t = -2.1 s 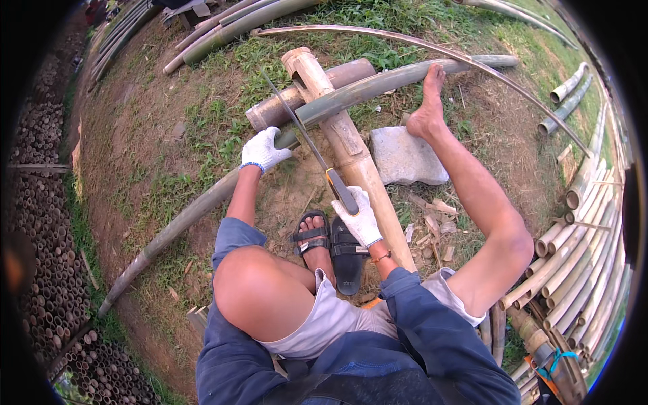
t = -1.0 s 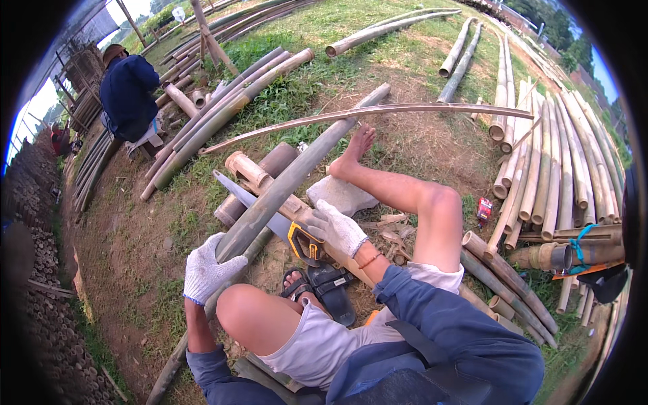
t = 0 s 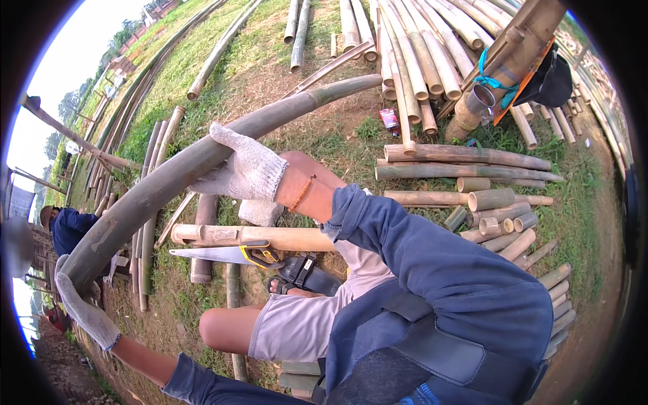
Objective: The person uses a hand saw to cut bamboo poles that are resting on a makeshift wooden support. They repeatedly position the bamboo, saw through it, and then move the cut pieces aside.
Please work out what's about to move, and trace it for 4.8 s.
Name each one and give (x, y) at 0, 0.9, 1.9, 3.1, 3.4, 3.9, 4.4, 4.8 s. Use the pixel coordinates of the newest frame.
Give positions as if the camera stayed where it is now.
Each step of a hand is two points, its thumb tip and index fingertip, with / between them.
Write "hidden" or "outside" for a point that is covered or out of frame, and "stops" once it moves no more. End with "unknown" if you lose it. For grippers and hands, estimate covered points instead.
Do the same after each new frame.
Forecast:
cut length of green bamboo: (208, 152) (321, 245) (446, 182) hidden hidden hidden hidden hidden
long green bamboo pole: (234, 296) (234, 296) (234, 296) (243, 373) (225, 371) (215, 318) (230, 293) (230, 280)
long pale split bamboo strip: (294, 93) (294, 93) (294, 93) (227, 185) (231, 158) (211, 145) (223, 129) (226, 125)
left hand: (58, 276)/(65, 258) (48, 305)/(52, 287) (181, 247)/(172, 232) (252, 327)/(238, 324) (231, 332)/(217, 328) (225, 244)/(207, 238) (247, 350)/(218, 344) (245, 350)/(231, 350)
right hand: (215, 125)/(199, 147) (222, 332)/(199, 316) (472, 158)/(464, 161) (280, 173)/(269, 157) (296, 132)/(280, 119) (307, 151)/(304, 132) (313, 162)/(317, 147) (316, 164)/(320, 150)

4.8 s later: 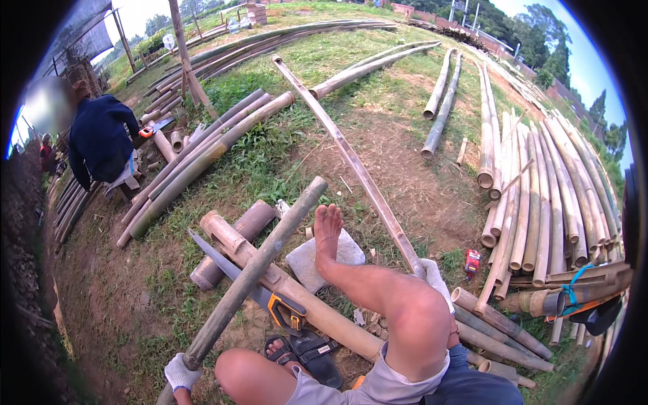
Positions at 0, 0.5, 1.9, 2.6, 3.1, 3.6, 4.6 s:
long green bamboo pole: (231, 302) (259, 278) (280, 215) (282, 211) (271, 234) stops
long pale split bamboo strip: (367, 182) (375, 164) (467, 165) (442, 101) (325, 108) (312, 184) (319, 178)
left hand: (201, 371)/(186, 362) (263, 289)/(239, 264) (242, 288)/(220, 267) (220, 323)/(198, 309) (260, 287)/(225, 253) (229, 330)/(209, 311) (275, 252)/(253, 237)
right hand: (408, 277)/(416, 263) (422, 279)/(426, 263) (463, 224)/(466, 206) (468, 40)/(457, 39) (329, 71)/(329, 74) (312, 160)/(310, 166) (328, 149)/(328, 150)

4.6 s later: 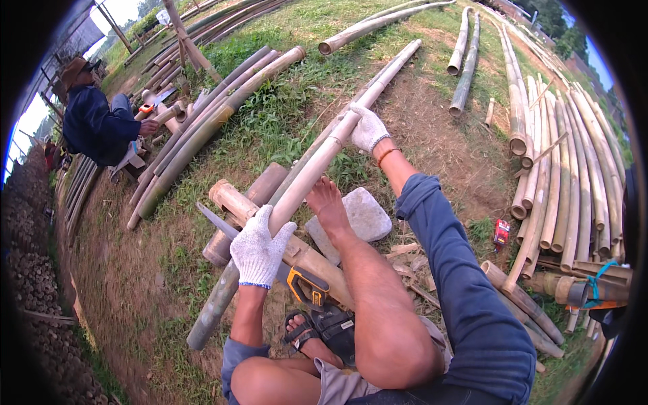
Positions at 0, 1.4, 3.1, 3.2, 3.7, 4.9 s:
hand saw with yellow and black handle: (285, 273) (285, 273) (285, 273) (280, 266) (272, 282) (325, 394)
long pale split bamboo strip: (339, 137) (317, 144) (319, 151) (314, 150) (314, 149) (323, 141)
left hand: (293, 225)/(267, 209) (274, 218)/(259, 212) (272, 226)/(258, 221) (269, 224)/(255, 219) (269, 223)/(255, 222) (269, 229)/(254, 221)
right hand: (347, 104)/(347, 105) (358, 173)/(341, 164) (330, 286)/(328, 281) (326, 285)/(326, 280) (319, 285)/(314, 284) (447, 380)/(451, 349)

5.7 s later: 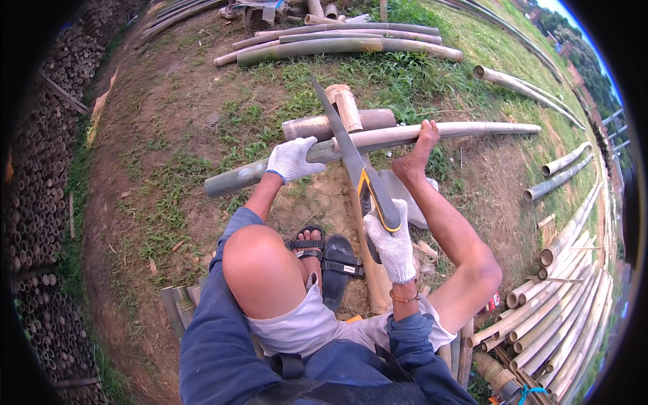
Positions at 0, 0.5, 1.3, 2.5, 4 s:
hand saw with yellow and black handle: (357, 170) (350, 179) (357, 186) (338, 175) (333, 168)
long green bamboo pole: (364, 146) (367, 145) (377, 143) (354, 143) (353, 141)
left hand: (323, 168)/(313, 138) (319, 172)/(312, 145) (316, 170)/(309, 143) (298, 171)/(290, 145) (296, 165)/(286, 146)
right hand: (363, 222)/(376, 209) (351, 227)/(363, 217) (359, 233)/(370, 221) (342, 218)/(359, 204) (338, 210)/(350, 192)

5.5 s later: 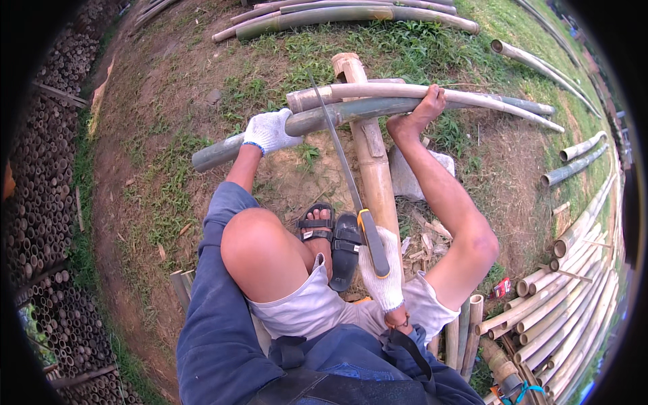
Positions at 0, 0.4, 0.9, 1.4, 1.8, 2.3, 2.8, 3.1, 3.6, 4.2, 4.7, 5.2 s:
hand saw with yellow and black handle: (354, 192) (329, 112) (340, 149) (354, 199) (347, 181) (330, 121) (336, 132) (364, 237) (343, 159) (333, 136) (327, 114) (347, 176)
right hand: (361, 250)/(372, 231) (336, 165)/(347, 149) (353, 198)/(361, 180) (363, 257)/(375, 236) (355, 234)/(367, 214) (337, 168)/(347, 150) (333, 167)/(346, 148) (359, 272)/(372, 249) (341, 202)/(353, 182) (333, 178)/(345, 161) (333, 150)/(342, 136) (354, 214)/(362, 195)

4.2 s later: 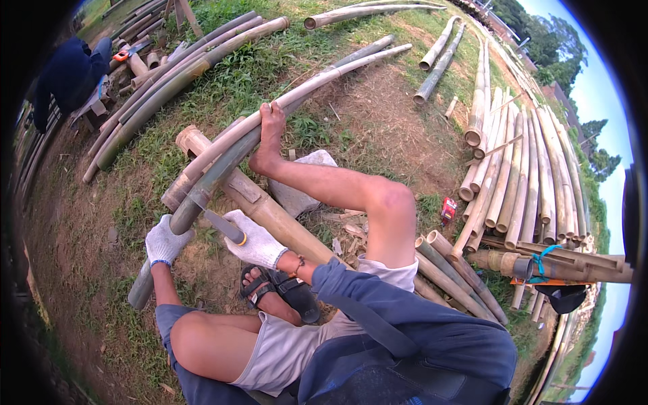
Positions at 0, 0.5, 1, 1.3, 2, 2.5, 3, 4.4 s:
hand saw with yellow and black handle: (208, 215) (193, 199) (241, 236) (222, 223) (246, 241) (208, 211) (216, 220) (276, 241)
long green bamboo pole: (231, 160) (225, 166) (223, 168) (223, 167) (226, 164) (227, 164) (230, 162) (292, 132)
short green bamboo section: hidden hidden hidden hidden hidden hidden (157, 266) (197, 215)
left hand: (198, 228)/(180, 215) (194, 230)/(175, 219) (195, 230)/(177, 219) (194, 231)/(177, 220) (201, 216)/(187, 205) (199, 216)/(186, 206) (200, 216)/(186, 203) (144, 137)/(159, 139)
right hand: (233, 245)/(233, 225) (219, 223)/(217, 206) (270, 260)/(265, 241) (253, 251)/(249, 231) (281, 273)/(275, 252) (238, 241)/(235, 223) (239, 246)/(237, 226) (224, 278)/(224, 225)

